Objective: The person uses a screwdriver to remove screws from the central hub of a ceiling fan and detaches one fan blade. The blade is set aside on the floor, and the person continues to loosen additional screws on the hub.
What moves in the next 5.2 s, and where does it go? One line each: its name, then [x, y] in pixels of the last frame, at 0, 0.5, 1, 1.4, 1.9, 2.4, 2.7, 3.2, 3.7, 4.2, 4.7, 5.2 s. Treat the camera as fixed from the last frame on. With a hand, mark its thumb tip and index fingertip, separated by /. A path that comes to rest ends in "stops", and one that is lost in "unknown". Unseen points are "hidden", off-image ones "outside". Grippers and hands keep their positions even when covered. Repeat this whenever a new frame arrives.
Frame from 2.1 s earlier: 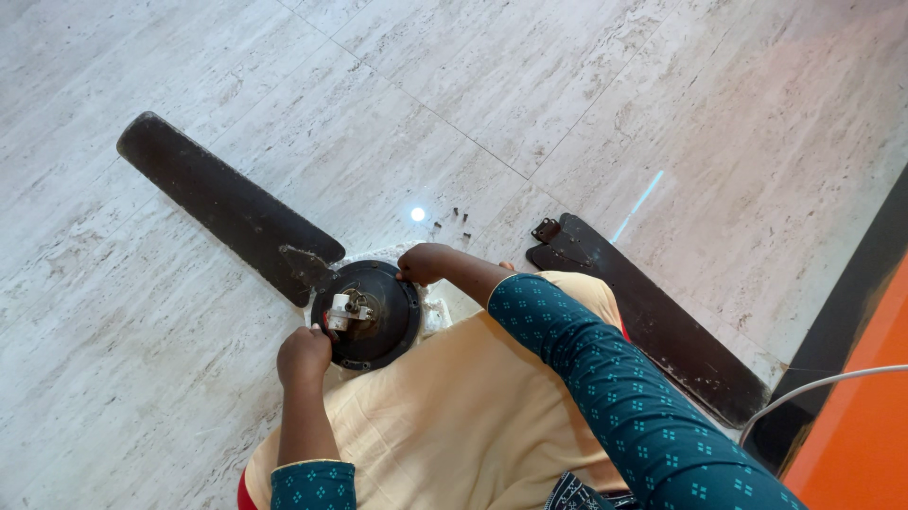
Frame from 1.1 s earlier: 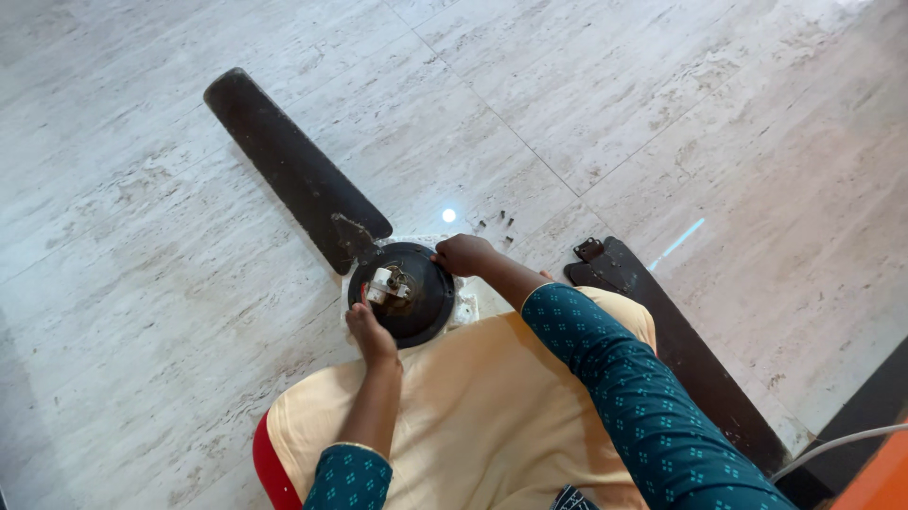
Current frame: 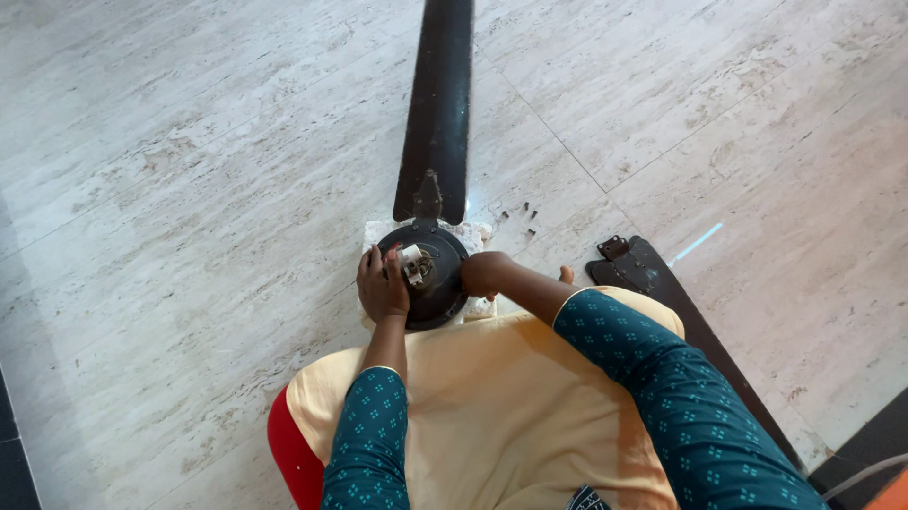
green-handled screwdriver: hidden [507, 261] [507, 254] [504, 275] [500, 289] [511, 273] [512, 269] [516, 269] [512, 268] [529, 258] [544, 249] [548, 239]
white foam block: [428, 271] [428, 271] [428, 271] [428, 271] [415, 292] [421, 294] [421, 293] [427, 289] stops
left hand: [393, 253]/[374, 246] [406, 254]/[385, 238] [410, 257]/[394, 237] [411, 255]/[412, 237] [408, 248]/[392, 231] [395, 254]/[384, 237] [379, 249]/[369, 240] [377, 241]/[371, 238] [380, 243]/[368, 239] [385, 251]/[366, 242] stops
right hand: [470, 288]/[484, 295] [463, 301]/[455, 252] [464, 316]/[428, 249] [451, 334]/[441, 260] [447, 336]/[442, 262] [465, 336]/[428, 250] [468, 336]/[423, 253] [466, 331]/[427, 248] [464, 330]/[424, 248] [462, 321]/[423, 247] [460, 240]/[469, 211] [472, 222]/[479, 202]

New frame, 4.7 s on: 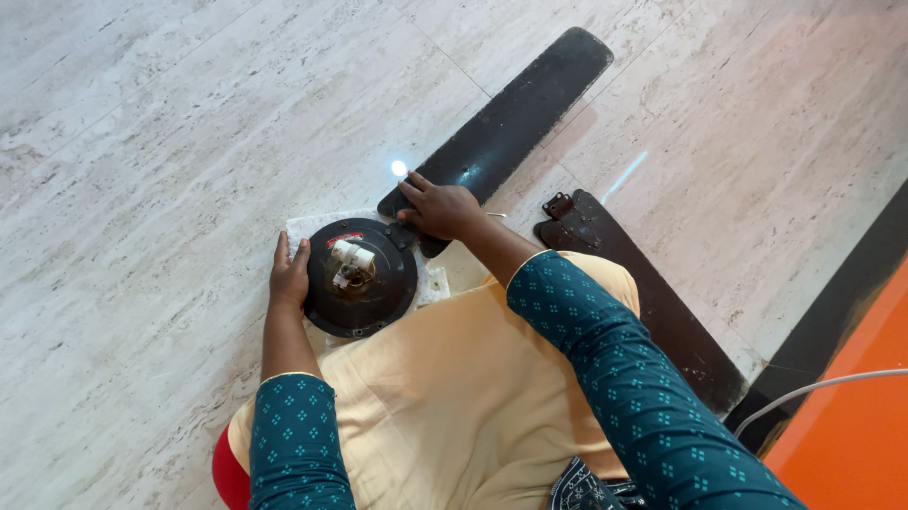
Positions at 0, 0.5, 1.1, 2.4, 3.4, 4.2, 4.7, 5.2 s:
green-handled screwdriver: [490, 214] [493, 203] [488, 206] [427, 180] [414, 207] [400, 209] stops
left hand: [306, 240]/[284, 232] [307, 242]/[285, 234] [307, 244]/[285, 236] [310, 242]/[284, 234] [310, 242]/[284, 234] [358, 228]/[357, 219] [342, 221]/[363, 220] [332, 217]/[364, 215]
right hand: [397, 217]/[402, 181] [407, 195]/[411, 169] [408, 205]/[413, 172] [426, 178]/[420, 166] [402, 211]/[401, 196] [391, 211]/[390, 194] [394, 202]/[404, 186] [388, 216]/[409, 195]

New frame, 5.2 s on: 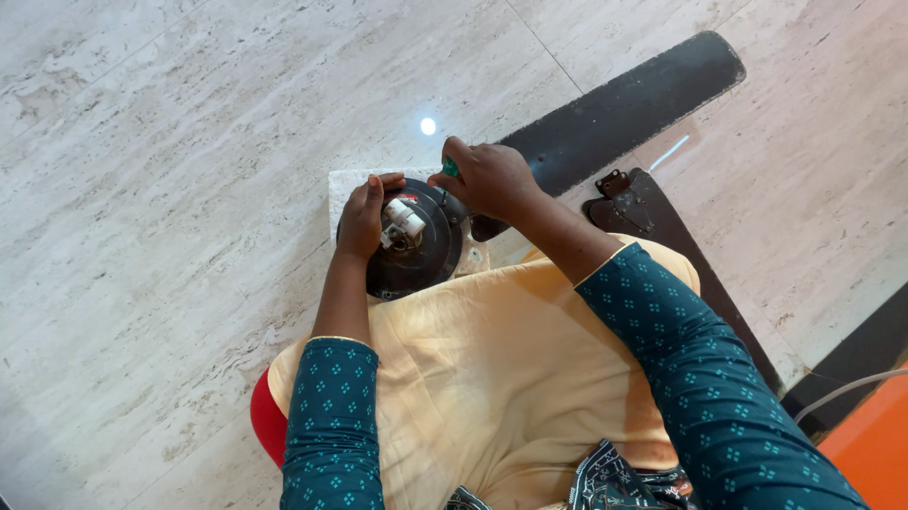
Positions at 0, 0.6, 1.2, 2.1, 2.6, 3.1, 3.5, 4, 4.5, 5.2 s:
green-handled screwdriver: [448, 171] [450, 174] [448, 176] hidden hidden hidden [433, 189] [432, 188] [431, 198] [417, 205]
left hand: [370, 176]/[400, 177] [369, 175]/[398, 173] [369, 175]/[397, 173] [370, 175]/[398, 174] [373, 176]/[397, 173] [428, 202]/[416, 186] [438, 200]/[422, 184] [434, 204]/[425, 185] [430, 207]/[421, 186] [424, 208]/[417, 184]
right hand: [429, 181]/[453, 160] [427, 187]/[456, 166] [428, 189]/[454, 166] [440, 205]/[431, 196] [426, 195]/[401, 164] [431, 196]/[420, 190] [433, 195]/[422, 184] [424, 202]/[425, 183] [429, 209]/[411, 189] [423, 208]/[407, 197]

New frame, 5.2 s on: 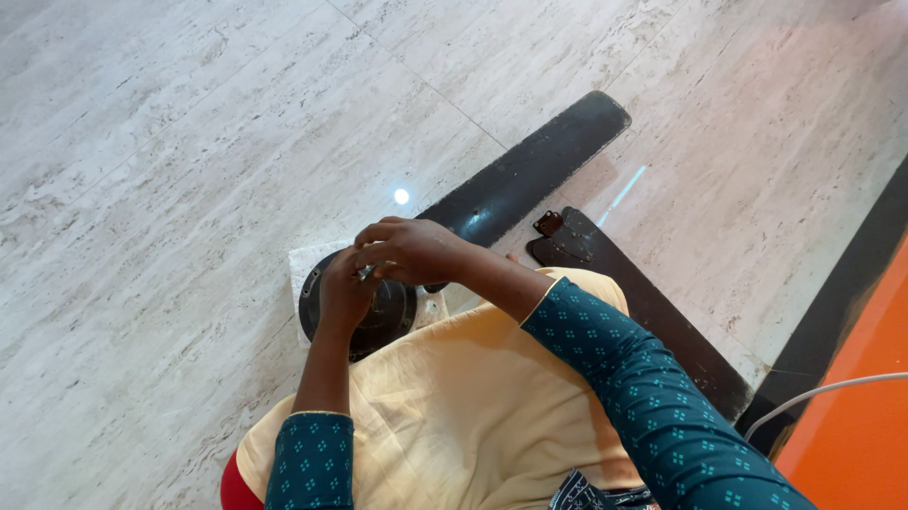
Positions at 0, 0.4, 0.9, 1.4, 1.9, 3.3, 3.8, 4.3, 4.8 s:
right hand: [379, 272]/[362, 265] [377, 265]/[365, 249] [376, 274]/[364, 257] [381, 273]/[367, 259] [376, 270]/[353, 205] [373, 271]/[376, 248] [379, 279]/[364, 257] stops

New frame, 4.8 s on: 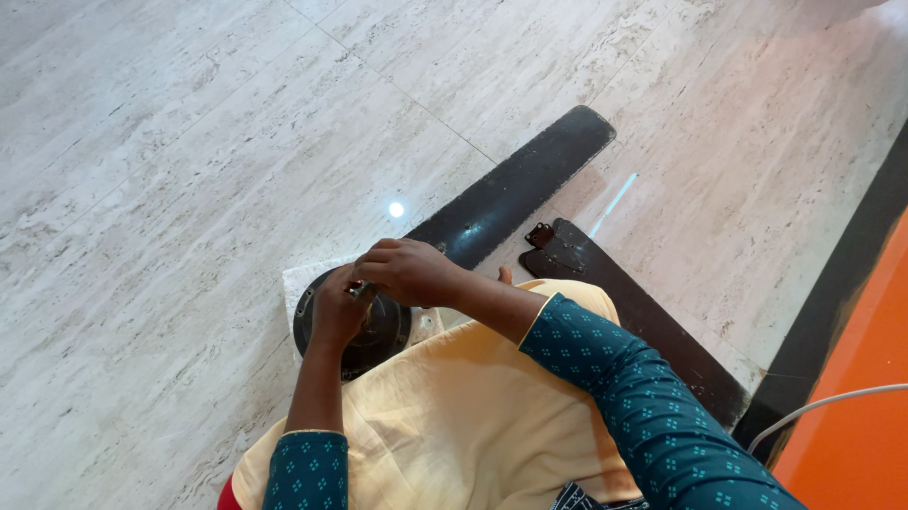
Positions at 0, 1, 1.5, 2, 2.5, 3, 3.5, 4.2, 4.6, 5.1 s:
green-handled screwdriver: [368, 286] [367, 290] [368, 280] hidden hidden hidden hidden hidden [349, 265] [343, 264]
left hand: [380, 286]/[368, 266] [381, 288]/[371, 269] [381, 289]/[372, 272] [378, 286]/[368, 267] [377, 287]/[366, 267] [373, 288]/[366, 268] [375, 287]/[366, 268] [375, 287]/[364, 269] [355, 271]/[352, 261] [347, 269]/[346, 260]
right hand: [372, 286]/[354, 275] [369, 294]/[353, 280] [368, 293]/[356, 278] [369, 287]/[354, 275] [372, 294]/[352, 286] [369, 291]/[352, 285] [368, 293]/[355, 279] [372, 286]/[346, 267] [403, 277]/[388, 263] [395, 282]/[392, 280]

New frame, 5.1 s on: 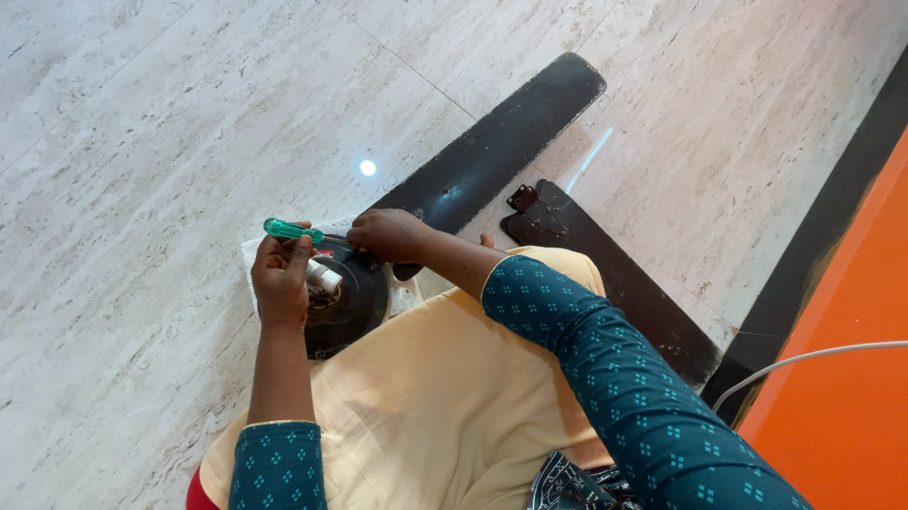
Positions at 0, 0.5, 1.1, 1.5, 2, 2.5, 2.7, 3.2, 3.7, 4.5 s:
green-handled screwdriver: [302, 232] [303, 230] [309, 235] [310, 236] [319, 234] [321, 231] [337, 230] [361, 238] [366, 236] [360, 241]
left hand: [307, 238]/[305, 227] [308, 237]/[306, 227] [313, 238]/[312, 227] [314, 240]/[314, 229] [327, 242]/[320, 231] [331, 243]/[322, 233] [334, 243]/[325, 226] [358, 253]/[348, 242] [364, 263]/[346, 246] [337, 244]/[330, 239]
right hand: [363, 249]/[360, 246] [382, 192]/[382, 192] [383, 186]/[389, 186] [383, 186]/[390, 187] [383, 187]/[388, 184] [321, 209]/[340, 194] [310, 251]/[333, 222] [348, 250]/[361, 230] stops

